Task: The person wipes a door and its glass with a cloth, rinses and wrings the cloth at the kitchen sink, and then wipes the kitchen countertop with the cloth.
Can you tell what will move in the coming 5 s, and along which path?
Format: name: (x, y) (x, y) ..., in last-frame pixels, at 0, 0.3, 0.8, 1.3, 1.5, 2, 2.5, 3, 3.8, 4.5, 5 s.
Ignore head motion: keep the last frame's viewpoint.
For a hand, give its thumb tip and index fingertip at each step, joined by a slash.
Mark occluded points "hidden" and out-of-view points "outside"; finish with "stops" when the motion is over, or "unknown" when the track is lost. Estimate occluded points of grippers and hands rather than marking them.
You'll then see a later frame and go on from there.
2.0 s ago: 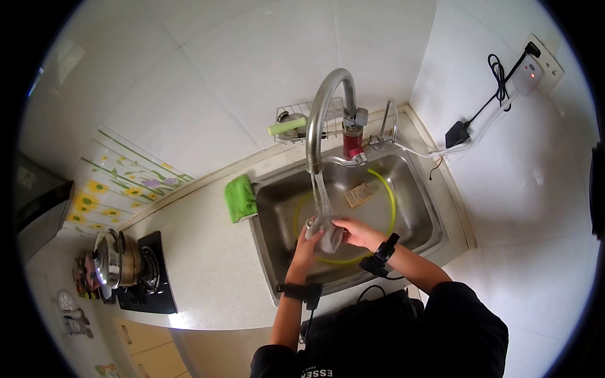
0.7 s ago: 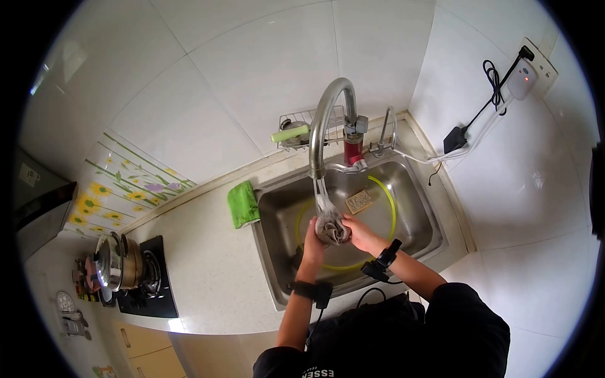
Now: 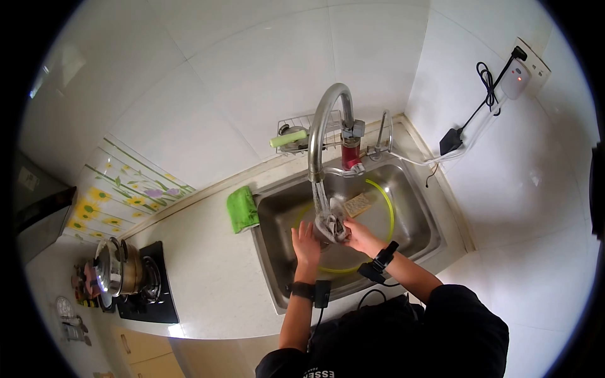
grey cloth: (331, 223) (326, 224) (325, 227) (327, 231) (325, 236) (324, 242) (324, 245) (318, 259) (331, 252) (316, 243) (322, 235)
left hand: (293, 228)/(305, 220) (296, 227)/(307, 220) (313, 226)/(325, 224) (328, 228)/(330, 224) (327, 235)/(328, 228) (323, 247)/(324, 236) (323, 249)/(327, 238) (323, 277)/(309, 239) (332, 256)/(328, 246) (301, 241)/(303, 236) (290, 235)/(292, 244)
right hand: (343, 222)/(337, 217) (339, 221)/(331, 216) (335, 220)/(326, 212) (351, 200)/(348, 192) (349, 180)/(346, 164) (349, 170)/(352, 167) (361, 186)/(366, 172) (326, 276)/(314, 237) (334, 256)/(334, 248) (342, 244)/(339, 240) (360, 235)/(348, 225)

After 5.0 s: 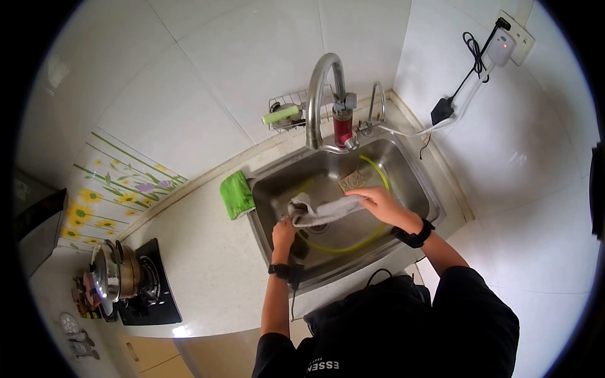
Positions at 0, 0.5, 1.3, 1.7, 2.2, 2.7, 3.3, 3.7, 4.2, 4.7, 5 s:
grey cloth: (321, 211) (325, 202) (376, 195) (363, 208) (351, 217) (338, 215) (330, 216) (331, 219) (336, 230) (338, 227) (335, 219)
left hand: (288, 216)/(290, 225) (263, 208)/(272, 208) (355, 207)/(353, 200) (333, 228)/(333, 209) (299, 235)/(303, 225) (339, 233)/(341, 215) (336, 231)/(337, 218) (335, 231)/(334, 221) (330, 232)/(324, 223) (310, 219)/(315, 212) (312, 222)/(317, 223)
right hand: (362, 204)/(349, 195) (377, 182)/(369, 176) (396, 184)/(391, 180) (387, 191)/(386, 187) (391, 194)/(390, 190) (341, 219)/(337, 211) (345, 232)/(338, 225) (346, 236)/(342, 230) (345, 237)/(345, 234) (364, 231)/(358, 227) (369, 216)/(362, 212)

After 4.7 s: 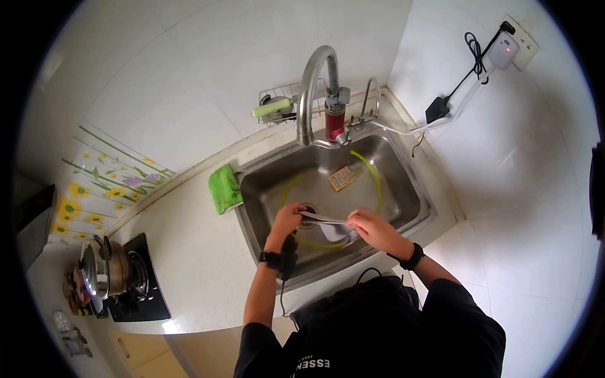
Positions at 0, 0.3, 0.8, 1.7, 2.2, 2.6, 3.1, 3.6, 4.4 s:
grey cloth: (328, 225) (325, 217) (340, 218) (326, 182) (326, 185) (329, 192) (321, 214) (326, 217) (338, 219)
left hand: (299, 215)/(304, 209) (301, 220)/(306, 221) (308, 222)/(303, 213) (321, 194)/(326, 186) (326, 199)/(327, 189) (307, 174)/(323, 173) (296, 197)/(318, 198) (325, 218)/(314, 189) (338, 239)/(344, 222)
right hand: (355, 229)/(348, 226) (359, 214)/(353, 210) (370, 203)/(366, 195) (330, 213)/(332, 193) (332, 223)/(324, 194) (343, 205)/(337, 178) (326, 200)/(326, 201) (336, 208)/(341, 190) (347, 219)/(337, 210)

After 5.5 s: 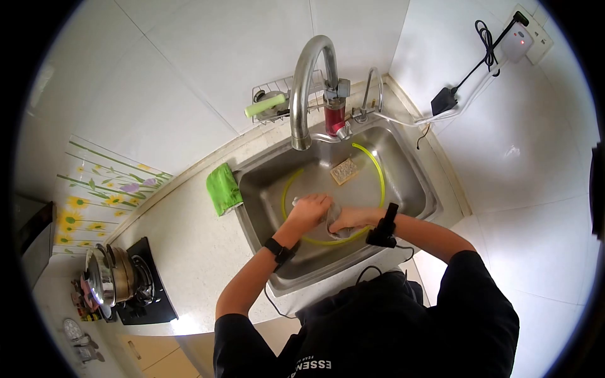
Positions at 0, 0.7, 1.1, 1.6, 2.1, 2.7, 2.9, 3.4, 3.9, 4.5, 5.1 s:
grey cloth: (332, 216) (317, 216) (331, 220) (329, 226) (320, 202) (323, 212) (325, 221) (322, 219) (324, 226) (315, 253) (313, 312)
left hand: (323, 214)/(331, 199) (323, 221)/(325, 215) (325, 222)/(334, 207) (322, 217)/(341, 206) (323, 206)/(321, 203) (327, 217)/(321, 212) (316, 225)/(312, 218) (313, 222)/(312, 217) (329, 240)/(324, 243) (305, 275)/(305, 261) (306, 318)/(283, 305)
right hand: (331, 231)/(331, 226) (329, 211)/(326, 202) (333, 237)/(324, 223) (325, 243)/(323, 235) (328, 199)/(328, 199) (332, 209)/(327, 201) (340, 232)/(329, 205) (327, 230)/(325, 223) (333, 223)/(326, 217) (329, 235)/(327, 238) (304, 315)/(293, 299)

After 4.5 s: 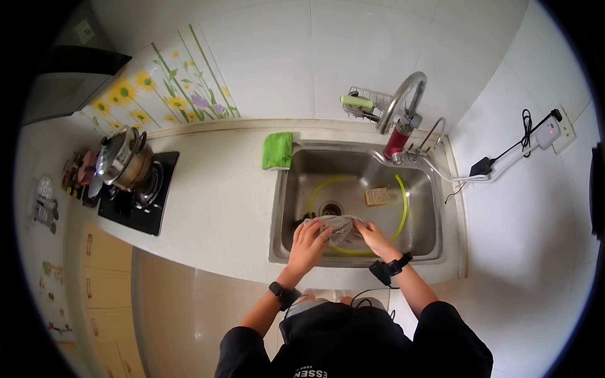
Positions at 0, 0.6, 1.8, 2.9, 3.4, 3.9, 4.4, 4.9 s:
grey cloth: (337, 230) (309, 278) (168, 247) (104, 225) (90, 221) (78, 231) (77, 288) (82, 324)
left hand: (319, 242)/(330, 227) (298, 282)/(284, 260) (172, 261)/(167, 255) (109, 236)/(104, 227) (95, 229)/(90, 222) (80, 238)/(77, 234) (80, 293)/(78, 292) (84, 327)/(83, 327)
right hand: (355, 221)/(350, 226) (302, 275)/(297, 259) (173, 255)/(165, 243) (105, 228)/(103, 221) (91, 221)/(89, 216) (79, 233)/(77, 229) (79, 291)/(76, 287) (85, 328)/(81, 325)

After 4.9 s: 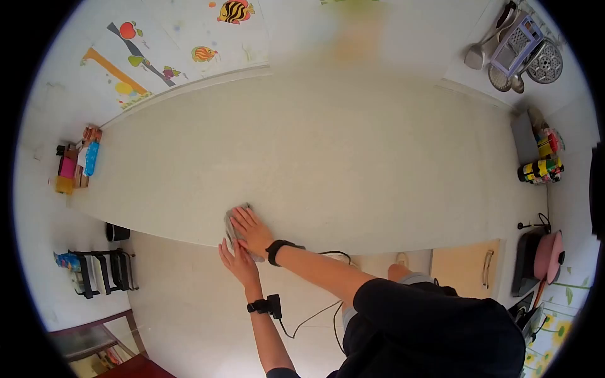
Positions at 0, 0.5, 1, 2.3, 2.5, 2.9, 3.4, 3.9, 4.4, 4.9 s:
grey cloth: (240, 225) (281, 208) (410, 212) (417, 182) (303, 177) (219, 224) (356, 165) (504, 202) (490, 188) (304, 141)
left hand: (241, 249)/(236, 238) (292, 223)/(279, 207) (415, 228)/(411, 209) (410, 201)/(417, 184) (299, 208)/(296, 182) (234, 252)/(220, 238) (365, 189)/(355, 169) (496, 220)/(504, 204) (484, 204)/(491, 194) (306, 162)/(302, 149)
right hand: (237, 241)/(232, 216) (283, 217)/(277, 199) (410, 221)/(410, 202) (408, 188)/(420, 175) (293, 188)/(301, 172) (218, 242)/(214, 222) (358, 173)/(360, 154) (504, 208)/(510, 202) (485, 194)/(494, 189) (298, 154)/(305, 132)

